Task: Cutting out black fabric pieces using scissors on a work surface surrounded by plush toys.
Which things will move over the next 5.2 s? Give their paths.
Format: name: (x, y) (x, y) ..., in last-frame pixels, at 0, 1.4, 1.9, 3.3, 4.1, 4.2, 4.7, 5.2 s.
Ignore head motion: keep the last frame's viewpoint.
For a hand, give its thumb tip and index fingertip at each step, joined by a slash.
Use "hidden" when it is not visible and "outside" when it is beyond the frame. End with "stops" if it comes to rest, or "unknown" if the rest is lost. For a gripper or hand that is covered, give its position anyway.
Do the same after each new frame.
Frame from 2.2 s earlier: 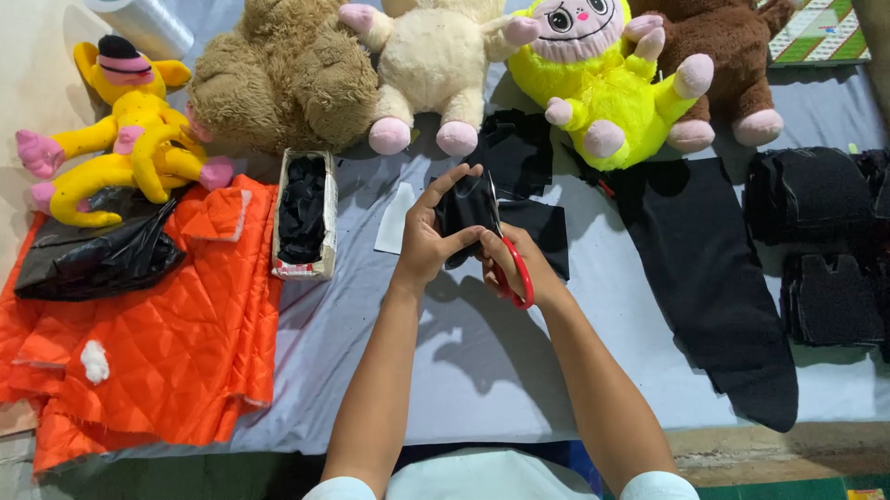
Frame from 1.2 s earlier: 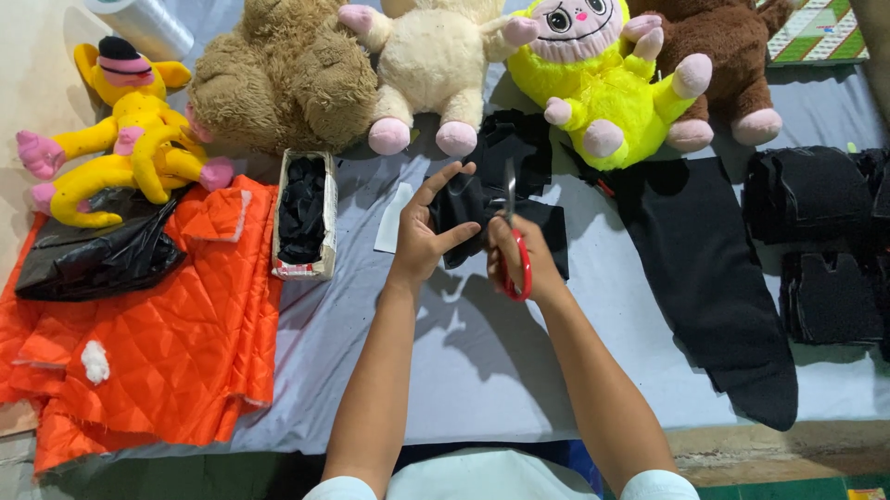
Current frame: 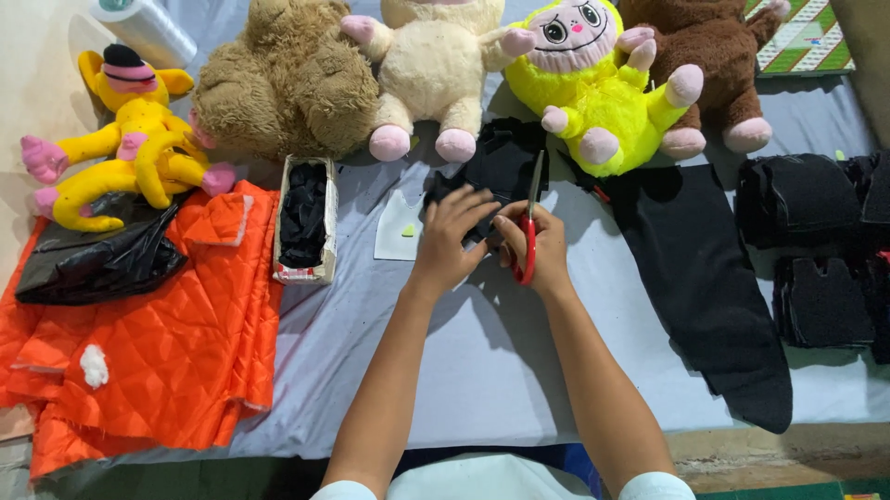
red-handled scissors: (530, 222) (525, 223) (523, 223) (524, 219) (533, 220) (535, 216) (553, 212) (525, 227)
small black fabric piece: (481, 219) (481, 216) (478, 217) (443, 201) (468, 205) (465, 201) (462, 215) (482, 252)
left hand: (489, 237)/(499, 206) (345, 208)/(348, 204) (315, 226)/(316, 214) (420, 207)/(459, 165) (462, 193)/(482, 172) (459, 195)/(475, 171) (470, 217)/(475, 190) (495, 252)/(505, 203)
right hand: (497, 219)/(498, 217) (493, 214)/(491, 215) (493, 216)/(491, 216) (497, 210)/(490, 208) (501, 210)/(504, 200) (502, 205)/(508, 191) (536, 192)/(525, 186) (493, 232)/(492, 228)

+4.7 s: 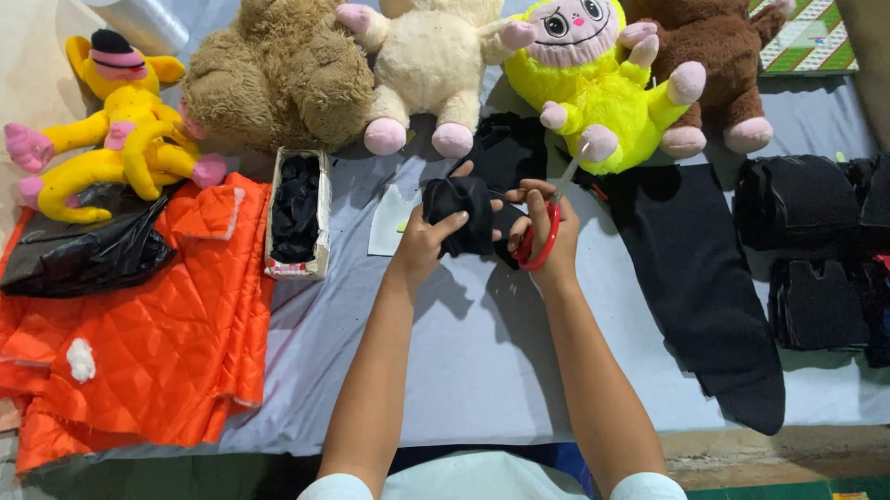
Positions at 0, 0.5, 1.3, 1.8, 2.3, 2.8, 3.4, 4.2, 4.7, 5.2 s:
red-handled scissors: (551, 211) (523, 225) (518, 228) (523, 226) (536, 227) (526, 221) (523, 220) (491, 243) stops
small black fabric piece: (459, 212) (478, 250) (473, 219) (479, 229) (489, 213) (475, 215) (482, 223) (444, 193) (443, 195) (445, 200)
left hand: (467, 215)/(472, 187) (492, 252)/(503, 201) (465, 211)/(460, 167) (469, 217)/(463, 173) (459, 190)/(503, 217) (454, 194)/(458, 186) (476, 211)/(487, 193) (451, 193)/(433, 162) (459, 206)/(437, 163) (468, 218)/(451, 171)
right hand: (535, 190)/(523, 185) (490, 231)/(489, 226) (491, 233)/(490, 225) (497, 231)/(492, 225) (519, 219)/(504, 236) (491, 221)/(497, 223) (490, 222)/(492, 221) (475, 237)/(472, 262) (470, 243)/(471, 268) (467, 246)/(475, 272)

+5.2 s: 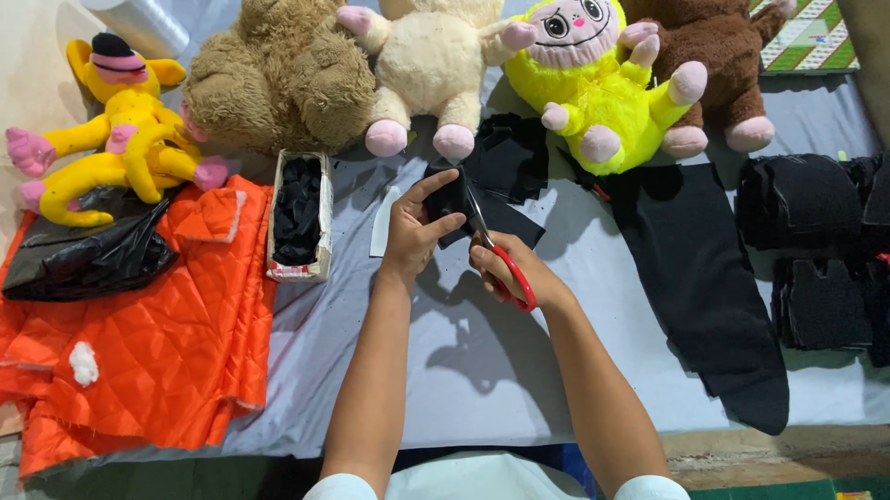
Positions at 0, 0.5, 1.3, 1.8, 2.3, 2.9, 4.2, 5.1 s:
red-handled scissors: (491, 246) (490, 247) (491, 249) (497, 246) (518, 209) (501, 239) stops
small black fabric piece: (446, 201) (444, 200) (443, 198) (445, 199) (470, 214) (456, 210) (451, 200) (457, 199)
left hand: (469, 219)/(452, 173) (464, 219)/(447, 172) (463, 219)/(446, 170) (458, 215)/(441, 168) (477, 209)/(475, 186) (438, 189)/(449, 170) (450, 210)/(441, 167) (467, 212)/(455, 164)
right hand: (469, 248)/(477, 273) (466, 252)/(480, 277) (467, 255)/(482, 274) (469, 245)/(483, 266) (488, 216)/(491, 207) (484, 236)/(480, 254) (484, 236)/(469, 263) (468, 235)/(476, 252)

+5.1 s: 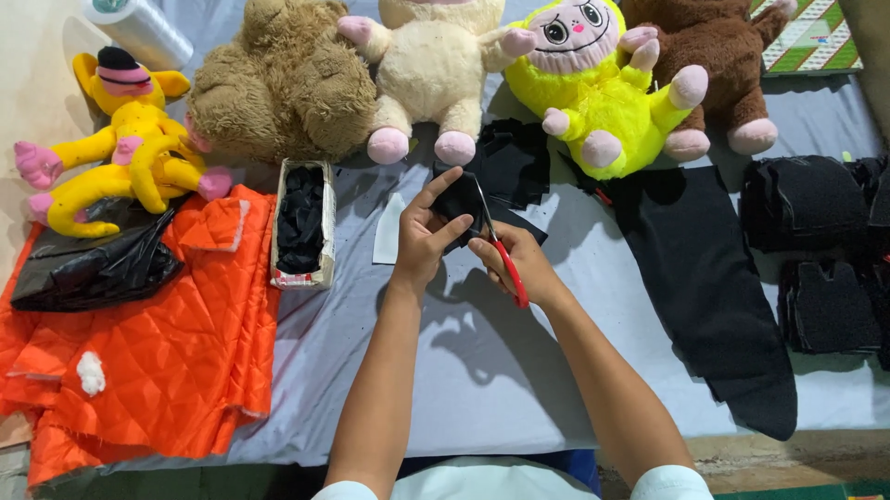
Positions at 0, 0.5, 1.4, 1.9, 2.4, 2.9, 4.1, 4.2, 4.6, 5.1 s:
red-handled scissors: (498, 246) (497, 246) (499, 243) (502, 244) (504, 244) (504, 243) (514, 233) (513, 233) (513, 233) (609, 204)
small black fabric piece: (458, 206) (457, 205) (458, 206) (461, 205) (462, 205) (461, 204) (474, 232) (474, 227) (473, 229) (566, 219)
left hand: (469, 219)/(455, 171) (464, 219)/(449, 172) (468, 224)/(454, 174) (472, 228)/(459, 176) (470, 226)/(457, 174) (468, 227)/(456, 174) (471, 212)/(468, 184) (462, 208)/(468, 187) (465, 207)/(467, 187) (470, 213)/(472, 200)
right hand: (470, 241)/(478, 258) (469, 241)/(479, 259) (482, 237)/(480, 264) (477, 235)/(485, 262) (477, 237)/(487, 265) (477, 237)/(489, 266) (484, 243)/(485, 241) (484, 244)/(486, 242) (485, 247)/(486, 245) (574, 201)/(571, 183)

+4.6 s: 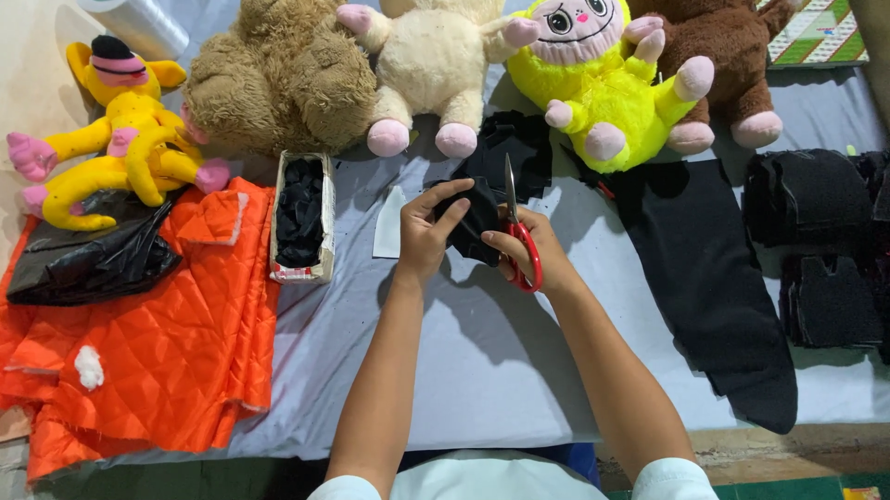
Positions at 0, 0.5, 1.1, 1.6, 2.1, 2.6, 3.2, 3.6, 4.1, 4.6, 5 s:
red-handled scissors: (515, 226) (612, 197) (596, 197) (595, 199) (584, 203) (530, 243) (534, 218) (531, 218) (531, 217) (535, 207) (550, 204)
small black fabric piece: (474, 222) (568, 212) (554, 207) (556, 208) (554, 223) (502, 277) (485, 237) (479, 232) (485, 229) (491, 226) (488, 213)
thin black fabric scrap: hidden hidden (483, 193) (386, 189) hidden hidden hidden hidden hidden hidden hidden
left hand: (466, 200)/(468, 179) (471, 207)/(473, 193) (473, 206)/(472, 203) (380, 196)/(381, 192) (317, 202)/(304, 184) (503, 279)/(509, 259) (496, 221)/(494, 217) (483, 220)/(481, 201) (493, 228)/(483, 191) (493, 221)/(488, 184) (459, 205)/(463, 163)
right hand: (486, 240)/(487, 238) (577, 194)/(574, 175) (564, 200)/(560, 182) (566, 197)/(562, 182) (552, 207)/(547, 193) (504, 261)/(496, 251) (508, 211)/(499, 215) (510, 211)/(496, 220) (505, 222)/(502, 213) (508, 217)/(506, 210) (522, 208)/(522, 200)

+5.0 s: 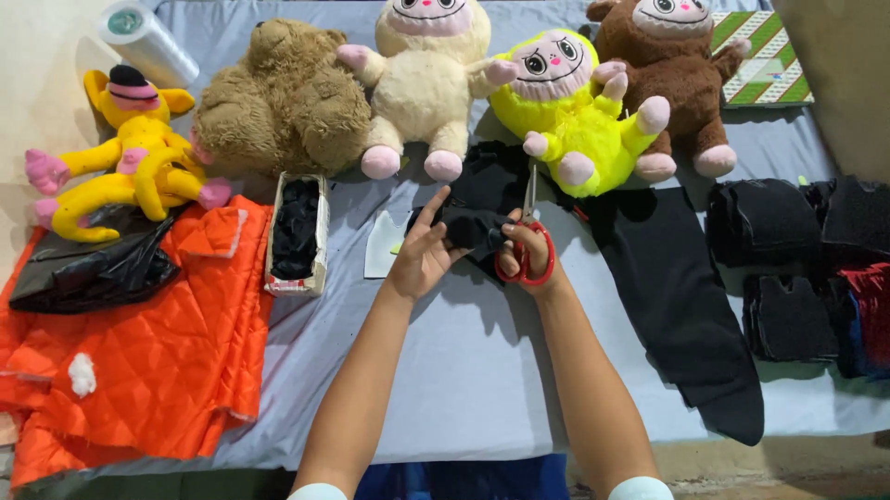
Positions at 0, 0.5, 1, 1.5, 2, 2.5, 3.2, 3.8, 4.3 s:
red-handled scissors: (530, 225) (522, 234) (525, 233) (524, 236) (519, 238) (515, 238) (500, 284) (489, 283) (486, 285)
small black fabric piece: (473, 232) (474, 240) (471, 237) (470, 233) (471, 240) (475, 242) (457, 231) (445, 234) (446, 235)
left hand: (445, 223)/(449, 186) (459, 236)/(468, 225) (456, 238)/(453, 213) (447, 232)/(436, 193) (449, 235)/(458, 217) (455, 238)/(471, 228) (458, 231)/(452, 199) (454, 243)/(449, 207) (457, 250)/(452, 207)
right hand: (504, 228)/(504, 221) (495, 238)/(495, 233) (501, 236)/(504, 225) (497, 241)/(496, 235) (490, 243)/(491, 238) (488, 238)/(491, 241) (492, 281)/(474, 293) (467, 280)/(470, 302) (460, 283)/(470, 305)

